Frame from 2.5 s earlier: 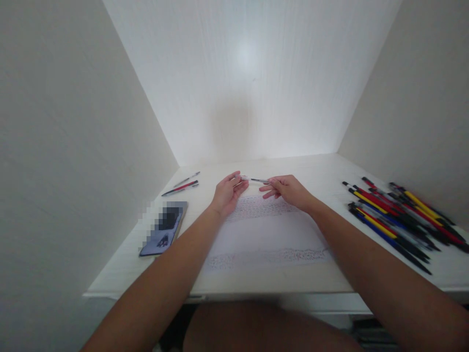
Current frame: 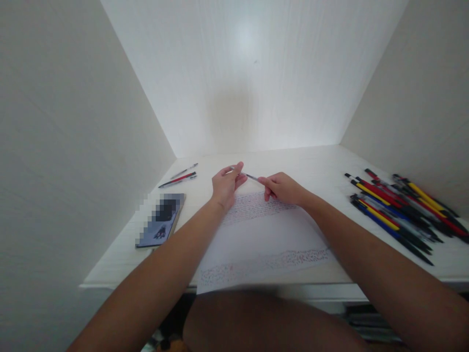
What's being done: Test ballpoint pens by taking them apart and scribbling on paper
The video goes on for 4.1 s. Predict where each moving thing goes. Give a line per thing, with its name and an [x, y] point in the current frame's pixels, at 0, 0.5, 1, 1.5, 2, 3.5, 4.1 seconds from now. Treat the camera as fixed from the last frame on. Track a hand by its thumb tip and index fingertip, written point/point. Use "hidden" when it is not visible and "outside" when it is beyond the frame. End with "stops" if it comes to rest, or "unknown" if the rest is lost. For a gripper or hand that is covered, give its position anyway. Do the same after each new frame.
clear pen with grey grip: [248, 175] [250, 172] [250, 172] [250, 173] [255, 171] [320, 202] [318, 205]
left hand: [242, 163]/[238, 167] [242, 165]/[241, 163] [246, 167]/[243, 164] [248, 167]/[245, 165] [256, 167]/[255, 173] [268, 232]/[276, 202] [268, 231]/[276, 200]
right hand: [258, 178]/[267, 198] [260, 175]/[266, 196] [259, 177]/[268, 196] [259, 177]/[264, 196] [258, 187]/[260, 196] [295, 209]/[298, 214] [296, 210]/[297, 217]

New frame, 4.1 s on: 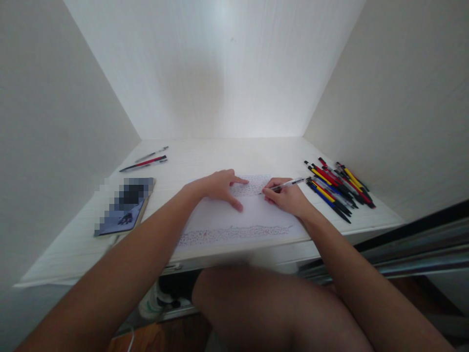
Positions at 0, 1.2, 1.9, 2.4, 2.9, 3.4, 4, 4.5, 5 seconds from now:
clear pen with grey grip: [282, 185] [285, 185] [285, 185] [285, 185] [296, 186] [288, 219] [278, 218] [279, 217] [346, 194]
right hand: [264, 190]/[265, 196] [265, 189]/[267, 196] [265, 190]/[267, 196] [266, 190]/[267, 196] [273, 188]/[275, 193] [260, 222]/[259, 226] [252, 222]/[251, 227] [252, 222]/[253, 228] [359, 190]/[325, 205]

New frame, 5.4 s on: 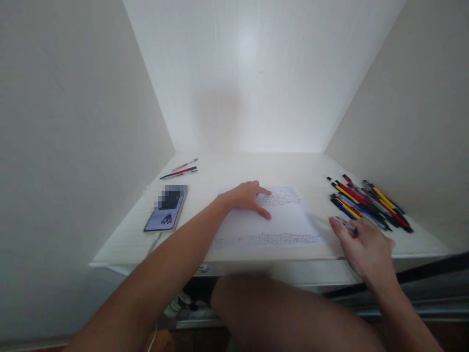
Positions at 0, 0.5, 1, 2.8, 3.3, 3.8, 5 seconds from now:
clear pen with grey grip: [347, 226] [332, 210] stops
left hand: [271, 220]/[271, 194] [270, 220]/[271, 194] [271, 220]/[271, 193] [275, 206]/[271, 194] [224, 172]/[213, 165] [198, 170]/[188, 171] unknown
right hand: [335, 218]/[347, 239] [345, 219]/[343, 215] [342, 218]/[343, 217] [335, 214]/[338, 215] [336, 213]/[341, 215] [335, 213]/[340, 216] [332, 213]/[344, 212]

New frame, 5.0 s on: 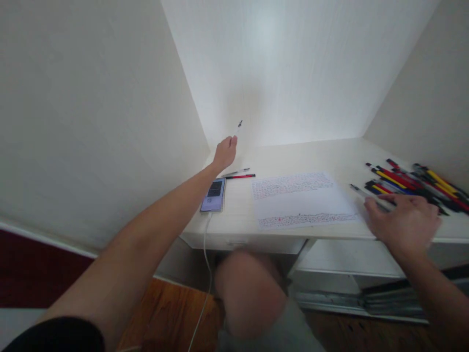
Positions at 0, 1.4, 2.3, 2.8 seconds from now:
clear pen with grey grip: [370, 198] [379, 204] stops
clear pen with dark clicker: hidden [393, 338] [325, 250] [279, 343]
right hand: [371, 198]/[385, 198] [394, 285]/[368, 282] [328, 246]/[318, 246] [281, 329]/outside

